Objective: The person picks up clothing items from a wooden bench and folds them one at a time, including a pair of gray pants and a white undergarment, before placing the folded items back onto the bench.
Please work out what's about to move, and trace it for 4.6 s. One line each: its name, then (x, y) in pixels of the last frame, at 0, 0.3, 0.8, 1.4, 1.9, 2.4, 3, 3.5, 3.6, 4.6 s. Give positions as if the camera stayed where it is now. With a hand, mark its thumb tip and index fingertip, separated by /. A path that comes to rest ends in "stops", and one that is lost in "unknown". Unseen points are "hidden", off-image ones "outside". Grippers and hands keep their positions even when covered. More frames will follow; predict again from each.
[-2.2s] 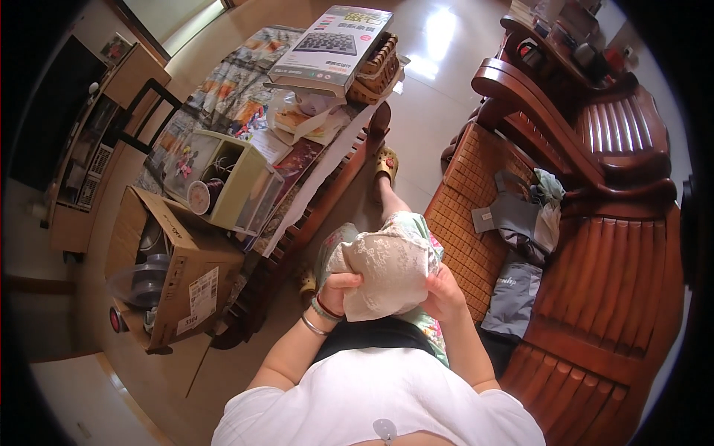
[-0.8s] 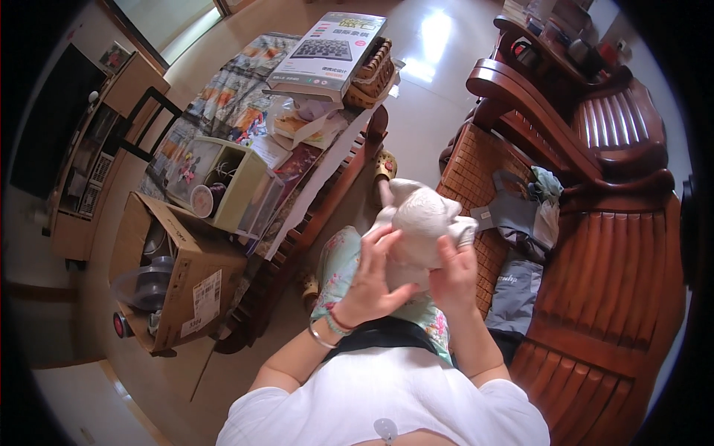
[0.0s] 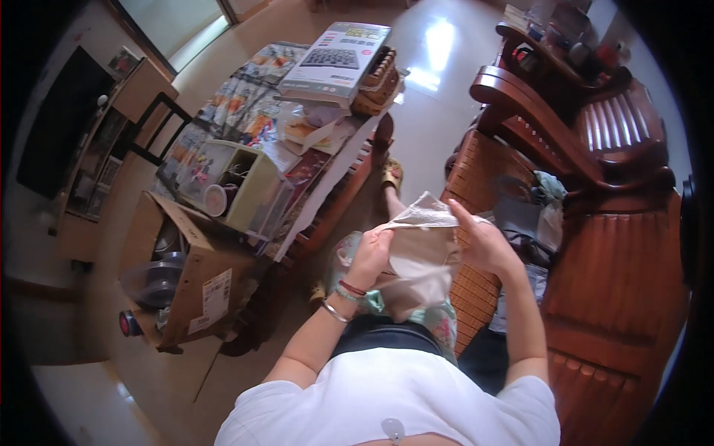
cream white bra: (419, 254) (428, 257) (423, 266) (408, 283) (413, 282) (421, 278) (466, 283) (427, 258) (425, 258) (420, 254)
left hand: (393, 229)/(406, 228) (394, 232)/(406, 242) (400, 242)/(411, 248) (406, 251)/(414, 248) (406, 251)/(414, 244) (410, 268)/(417, 256) (437, 293)/(448, 291) (402, 284)/(405, 267) (401, 283)/(403, 267) (381, 271)/(380, 262)
right hand: (466, 245)/(457, 200) (477, 235)/(482, 199) (444, 250)/(442, 239) (417, 274)/(425, 267) (429, 257)/(435, 256) (430, 263)/(432, 249) (482, 235)/(488, 223) (413, 302)/(417, 279) (411, 305)/(415, 282) (394, 308)/(387, 285)

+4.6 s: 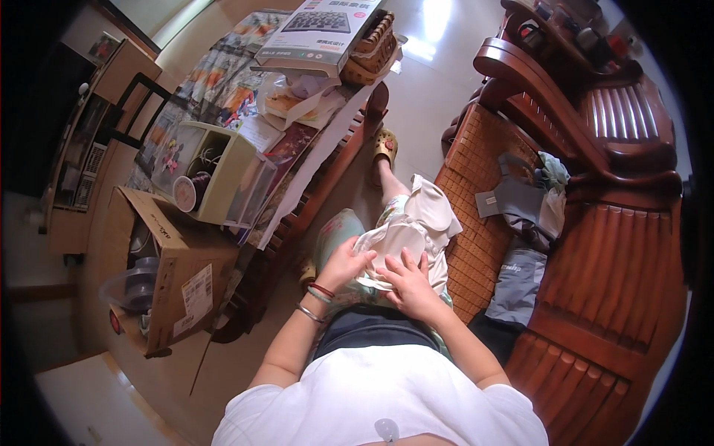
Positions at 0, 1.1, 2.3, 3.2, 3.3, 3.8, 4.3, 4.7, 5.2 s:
cream white bra: (413, 236) (412, 239) (412, 241) (411, 240) (411, 240) (412, 240) (399, 241) (400, 241) (394, 241)
left hand: (372, 255)/(370, 245) (365, 260)/(365, 249) (369, 264)/(370, 260) (363, 254)/(366, 263) (361, 253)/(363, 262) (370, 266)/(368, 265) (365, 260)/(364, 256) (364, 252)/(357, 252) (346, 251)/(349, 237)
right hand: (386, 295)/(378, 271) (378, 273)/(384, 270) (376, 296)/(374, 293) (371, 275)/(377, 273) (374, 273)/(379, 272) (372, 269)/(374, 264) (412, 243)/(418, 232) (411, 240)/(416, 235) (407, 260)/(407, 257)

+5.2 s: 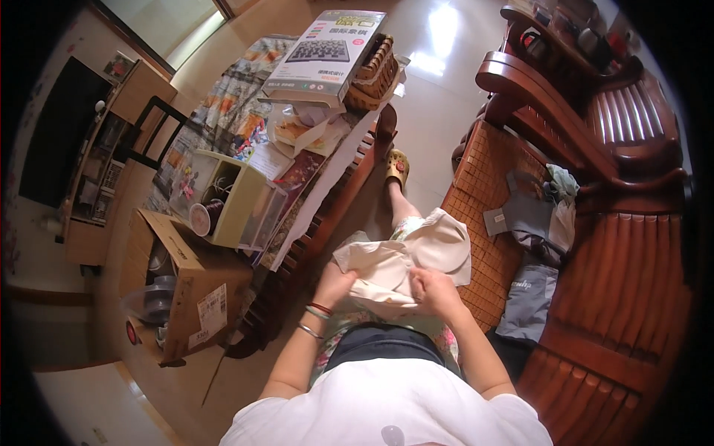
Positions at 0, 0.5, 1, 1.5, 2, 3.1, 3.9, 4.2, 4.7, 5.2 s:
cream white bra: (402, 262) (386, 279) (394, 277) (404, 284) (398, 284) (410, 293) (418, 297) (418, 298) (425, 297) (430, 301)
left hand: (356, 272)/(359, 258) (344, 280)/(345, 265) (346, 275)/(347, 260) (357, 276)/(360, 261) (349, 275)/(346, 256) (399, 276)/(395, 272) (410, 281)/(403, 279) (409, 290)/(401, 286) (411, 295)/(410, 292) (419, 292)/(419, 278)
right hand: (415, 280)/(415, 277) (411, 255)/(422, 231) (438, 263)/(445, 242) (409, 293)/(411, 268) (397, 295)/(406, 263) (408, 272)/(408, 257) (419, 256)/(421, 261) (427, 247)/(428, 252) (431, 259)/(431, 259) (423, 276)/(434, 273)

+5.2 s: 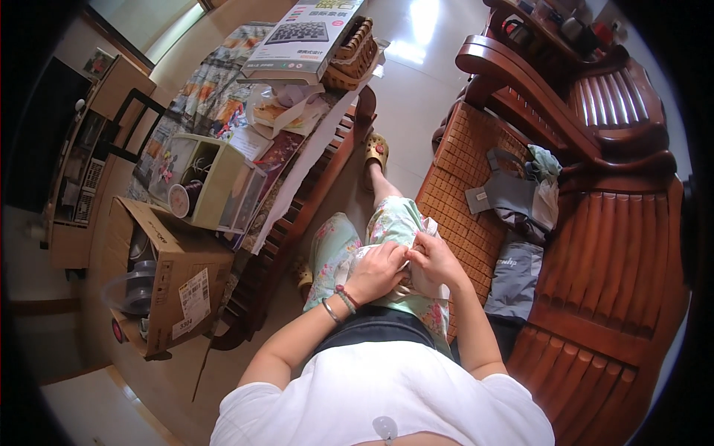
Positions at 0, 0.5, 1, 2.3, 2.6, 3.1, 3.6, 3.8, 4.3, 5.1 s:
left hand: (404, 270)/(403, 256) (406, 263)/(406, 262) (396, 263)/(401, 262) (401, 267)/(411, 262) (403, 269)/(410, 264) (405, 271)/(407, 270) (402, 268)/(401, 269) (401, 270)/(401, 269) (392, 268)/(394, 263) (396, 276)/(398, 271)
right hand: (407, 254)/(419, 251) (419, 240)/(422, 243) (426, 237)/(428, 240) (431, 267)/(432, 262) (428, 267)/(434, 264) (421, 267)/(425, 267) (422, 276)/(421, 273) (414, 275)/(415, 272) (438, 268)/(439, 259) (421, 272)/(424, 271)

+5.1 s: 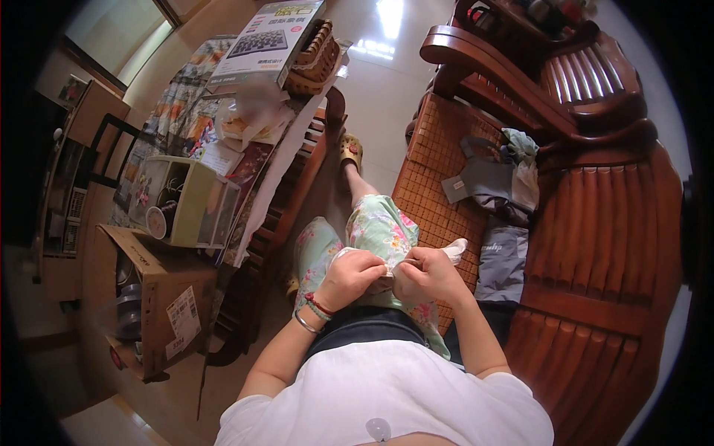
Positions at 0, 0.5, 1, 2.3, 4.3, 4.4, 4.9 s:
cream white bra: (394, 275) (393, 270) (386, 267) (401, 272) (466, 188) stops
blue-gray bra with tag: (488, 180) (488, 180) (488, 180) (488, 180) (488, 180) (488, 180) (538, 201)
pale green garment: (520, 145) (520, 145) (520, 145) (520, 145) (504, 169) (516, 171) (512, 166)
left hand: (379, 274)/(380, 269) (383, 274)/(385, 268) (377, 278)/(377, 275) (379, 275)/(385, 265) (400, 258)/(404, 243) stops
right hand: (403, 268)/(407, 266) (395, 267)/(402, 268) (385, 273)/(394, 276) (394, 276)/(398, 274) (513, 196)/(516, 187) (520, 199)/(531, 184) (527, 220)/(524, 209)

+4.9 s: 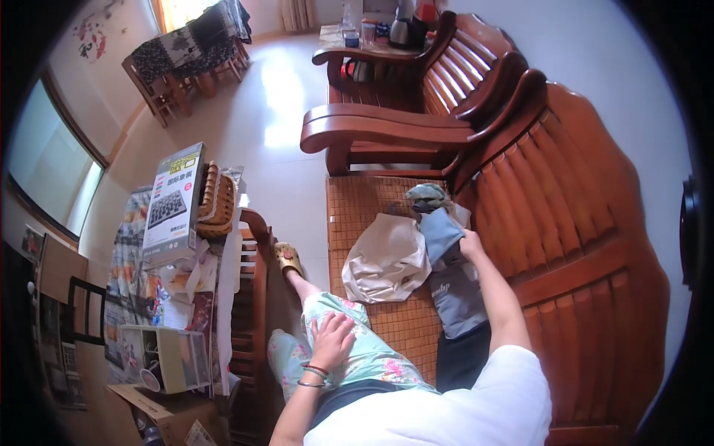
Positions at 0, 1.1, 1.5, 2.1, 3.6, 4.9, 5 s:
blue-gray bra with tag: (442, 234) (432, 246) (507, 133) (328, 340) (315, 339) (300, 333) (302, 333)
left hand: (352, 336)/(351, 324) (345, 337)/(345, 323) (357, 332)/(358, 319) (311, 323)/(334, 303) (352, 326)/(341, 302) (338, 334)/(335, 336) (336, 338)/(337, 336)
right hand: (461, 237)/(453, 229) (456, 217)/(454, 207) (529, 124)/(527, 122) (387, 302)/(362, 299) (375, 298)/(347, 306) (375, 295)/(353, 301) (373, 296)/(352, 303)

